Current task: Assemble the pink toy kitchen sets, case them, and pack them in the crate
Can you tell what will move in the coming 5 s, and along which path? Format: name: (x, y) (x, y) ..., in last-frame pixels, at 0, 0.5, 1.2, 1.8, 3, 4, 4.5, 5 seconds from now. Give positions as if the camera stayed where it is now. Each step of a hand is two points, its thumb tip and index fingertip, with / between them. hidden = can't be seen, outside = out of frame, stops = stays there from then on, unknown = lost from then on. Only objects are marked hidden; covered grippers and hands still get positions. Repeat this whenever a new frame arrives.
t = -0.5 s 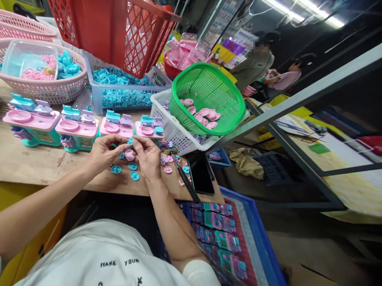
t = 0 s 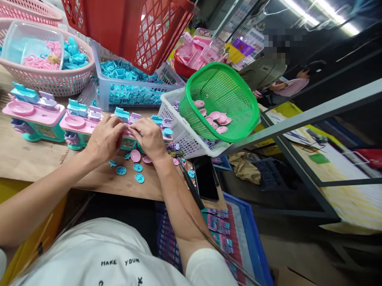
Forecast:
small blue toy disc: (140, 178) (140, 178) (140, 179) (140, 152) hidden hidden hidden hidden
left hand: (120, 134)/(128, 130) (120, 136)/(127, 132) (133, 175)/(137, 174) (141, 156)/(141, 151) (128, 132)/(128, 134) (90, 127)/(92, 130) (93, 126)/(96, 128) (94, 124)/(94, 127)
right hand: (127, 128)/(127, 131) (132, 130)/(127, 133) (133, 185)/(135, 175) (142, 145)/(142, 144) (137, 131)/(130, 130) (95, 128)/(93, 129) (97, 129)/(96, 129) (98, 128)/(96, 128)

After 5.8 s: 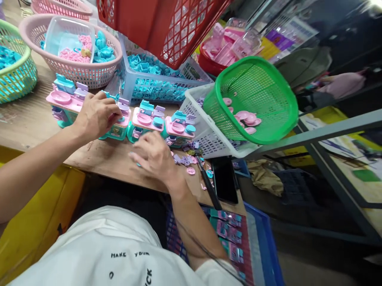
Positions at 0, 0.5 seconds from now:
small blue toy disc: (139, 164) (132, 141)
left hand: (121, 116)/(119, 119) (135, 143)/(131, 144)
right hand: (129, 152)/(131, 148) (135, 141)/(132, 140)

